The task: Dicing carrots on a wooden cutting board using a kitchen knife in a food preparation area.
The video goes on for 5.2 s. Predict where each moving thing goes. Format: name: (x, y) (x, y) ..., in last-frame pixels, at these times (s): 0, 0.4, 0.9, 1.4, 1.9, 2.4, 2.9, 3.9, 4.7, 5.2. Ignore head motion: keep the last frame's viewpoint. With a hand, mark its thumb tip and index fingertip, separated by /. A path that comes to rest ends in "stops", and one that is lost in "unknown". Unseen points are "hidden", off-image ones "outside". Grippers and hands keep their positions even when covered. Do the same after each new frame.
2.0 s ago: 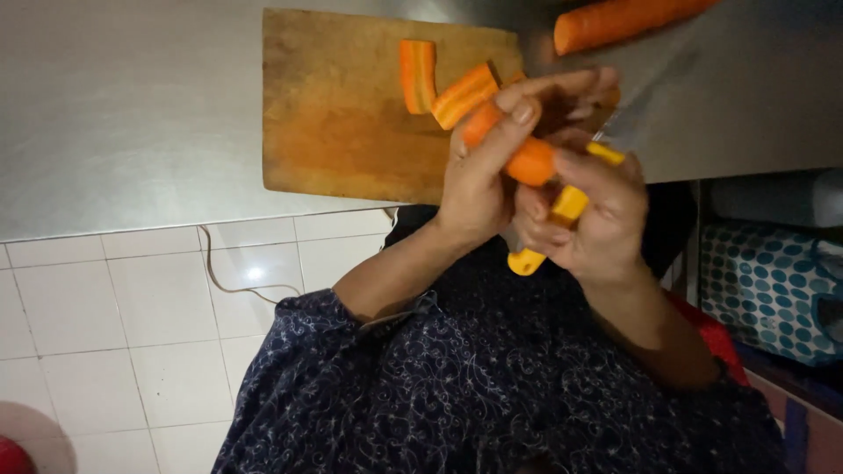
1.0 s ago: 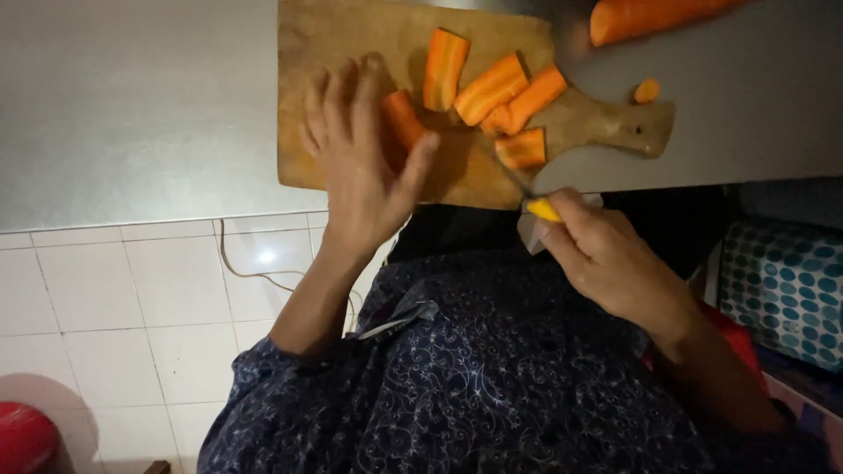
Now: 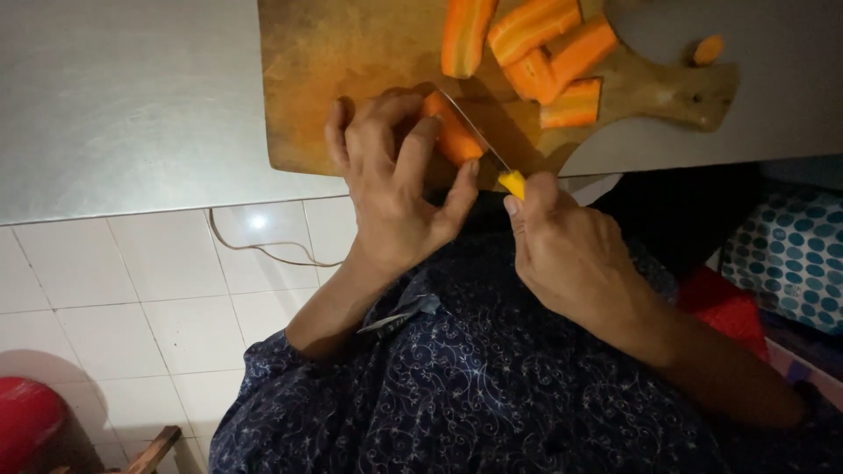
yellow-handled knife: (504, 171) (499, 171) (499, 168) (484, 154) (496, 171) (491, 165) (494, 175) (496, 171) (486, 173) (483, 167)
carrot piece: (452, 129) (446, 132) (444, 135) (442, 146) (435, 140) (435, 143) (432, 148) stops
left hand: (475, 155)/(437, 117) (472, 155)/(432, 114) (463, 161)/(427, 114) (463, 167)/(427, 124) (457, 165)/(430, 133) (453, 164)/(424, 132) (454, 171)/(423, 141) (448, 173)/(417, 139) (444, 172)/(409, 142) (488, 180)/(444, 86)
right hand: (509, 213)/(533, 203) (505, 211)/(531, 205) (494, 201)/(530, 206) (489, 190)/(519, 185) (492, 201)/(532, 191) (484, 194)/(524, 191) (488, 203)/(539, 163) (490, 200)/(534, 180) (484, 199)/(520, 201) (505, 218)/(514, 219)

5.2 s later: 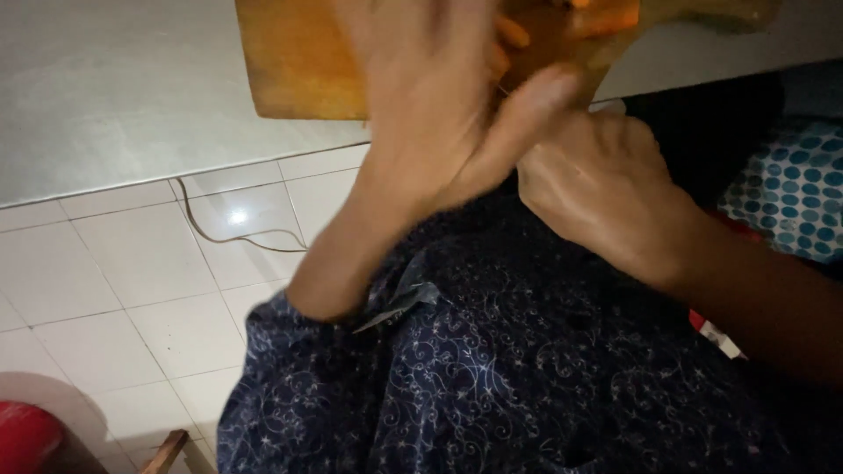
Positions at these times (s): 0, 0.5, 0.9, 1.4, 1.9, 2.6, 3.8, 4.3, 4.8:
yellow-handled knife: (507, 92) (525, 69) (544, 45) (571, 45) (539, 80) (500, 83) (578, 67) (533, 85) (528, 85)
carrot piece: (459, 61) (465, 61) (470, 61) (446, 27) (450, 31) (435, 30) (471, 25) (476, 8) (474, 1)
right hand: (538, 148)/(544, 151) (525, 134)/(532, 135) (540, 81)/(562, 96) (578, 78)/(600, 101) (548, 115)/(578, 109) (506, 119)/(546, 105) (578, 102)/(606, 112) (535, 124)/(572, 124) (528, 121)/(568, 122)

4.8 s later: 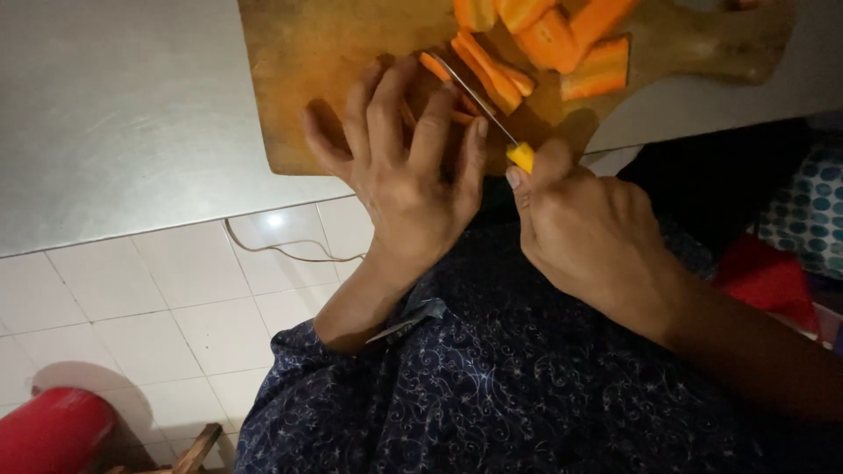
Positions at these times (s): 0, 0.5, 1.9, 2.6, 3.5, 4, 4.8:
yellow-handled knife: (514, 145) (502, 130) (554, 151) (594, 133) (534, 137) (524, 125) (590, 138)
carrot piece: (448, 90) (443, 87) (470, 90) (489, 75) (483, 76) (477, 75) (499, 87)
left hand: (481, 108)/(451, 87) (477, 111)/(446, 88) (479, 130)/(473, 102) (507, 131)/(483, 95) (506, 104)/(483, 92) (508, 99)/(481, 86) (455, 121)/(490, 54)
right hand: (514, 179)/(553, 179) (504, 170)/(540, 172) (552, 180)/(597, 182) (588, 164)/(625, 167) (535, 170)/(571, 168) (526, 156)/(572, 138) (585, 170)/(617, 175)

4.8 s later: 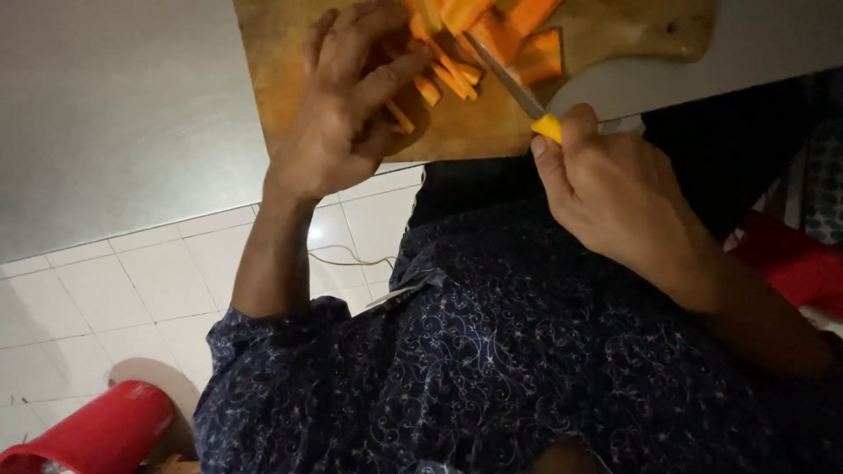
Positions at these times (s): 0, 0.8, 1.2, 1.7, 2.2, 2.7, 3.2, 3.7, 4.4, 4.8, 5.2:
yellow-handled knife: (540, 118) (540, 123) (539, 124) (518, 120) (518, 113) (522, 113) (525, 112) (521, 116) (527, 113) stops
carrot piece: (441, 76) (456, 75) (423, 79) (397, 103) (395, 79) (399, 74) (399, 74) (399, 74) (399, 74) (391, 65) (404, 60)
bunch of thin carrot sticks: hidden hidden hidden hidden hidden hidden (314, 51) (337, 58) (342, 37) (344, 34) hidden
left hand: (412, 109)/(429, 49) (449, 119)/(461, 40) (440, 92)/(403, 69) (375, 129)/(384, 66) (376, 106)/(352, 51) (369, 108)/(352, 78) (315, 71)/(292, 76) (388, 61)/(339, 77) (342, 60)/(323, 60) (428, 60)/(337, 41) (404, 99)/(401, 21)
right hand: (536, 147)/(570, 151) (539, 159)/(577, 150) (535, 154)/(572, 153) (522, 153)/(558, 150) (520, 147)/(557, 137) (524, 144)/(560, 132) (525, 146)/(564, 137) stops

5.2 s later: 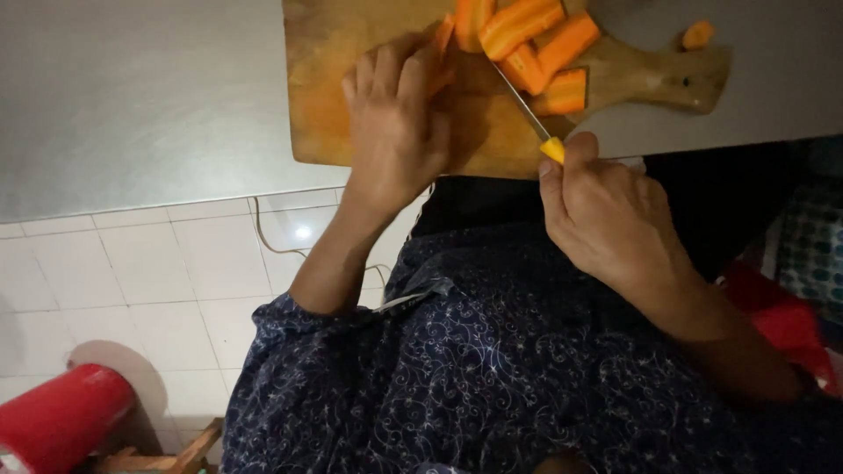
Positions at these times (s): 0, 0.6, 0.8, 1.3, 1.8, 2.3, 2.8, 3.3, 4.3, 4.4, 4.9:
yellow-handled knife: (547, 138) (536, 133) (535, 128) (539, 111) (536, 112) (540, 116) (546, 124) (545, 128) (546, 133) (545, 132) (544, 143)
carrot piece: (439, 79) (451, 85) (443, 85) (429, 97) (420, 89) (467, 95) stops
bunch of thin carrot sticks: hidden hidden hidden hidden (381, 80) (370, 54) (377, 37) (357, 36) (344, 47) stops
left hand: (432, 114)/(441, 43) (432, 109)/(453, 69) (466, 92)/(443, 36) (446, 143)/(424, 58) (396, 105)/(387, 94) (395, 109)/(393, 51) (439, 89)/(403, 43) (407, 111)/(416, 71) (442, 120)/(422, 99) (465, 114)/(438, 73) (456, 102)/(450, 111)
right hand: (547, 168)/(578, 173) (544, 168)/(562, 157) (543, 166)/(561, 154) (543, 149)/(568, 139) (543, 150)/(568, 136) (546, 153)/(571, 142) (552, 160)/(575, 155) (549, 163)/(574, 151) (549, 167)/(575, 158) (549, 167)/(574, 161) (544, 181)/(573, 180)

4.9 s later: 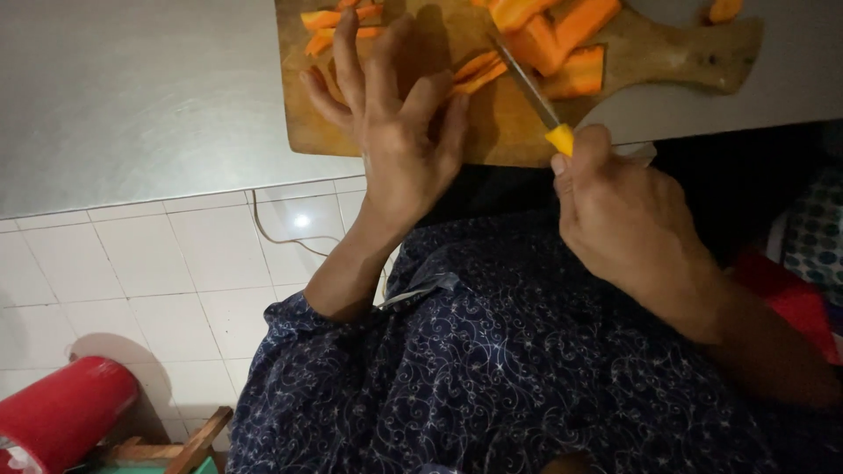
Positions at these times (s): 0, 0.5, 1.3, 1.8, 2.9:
yellow-handled knife: (555, 128) (543, 124) (546, 134) (532, 137) (526, 135)
carrot piece: (474, 74) (470, 76) (460, 78) (449, 86) (438, 94)
left hand: (461, 84)/(454, 94) (460, 85)/(448, 94) (458, 85)/(440, 95) (456, 87)/(441, 95) (447, 113)/(428, 75)
right hand: (555, 169)/(585, 167) (538, 158)/(569, 148) (540, 171)/(576, 167) (526, 170)/(562, 163) (520, 169)/(560, 159)

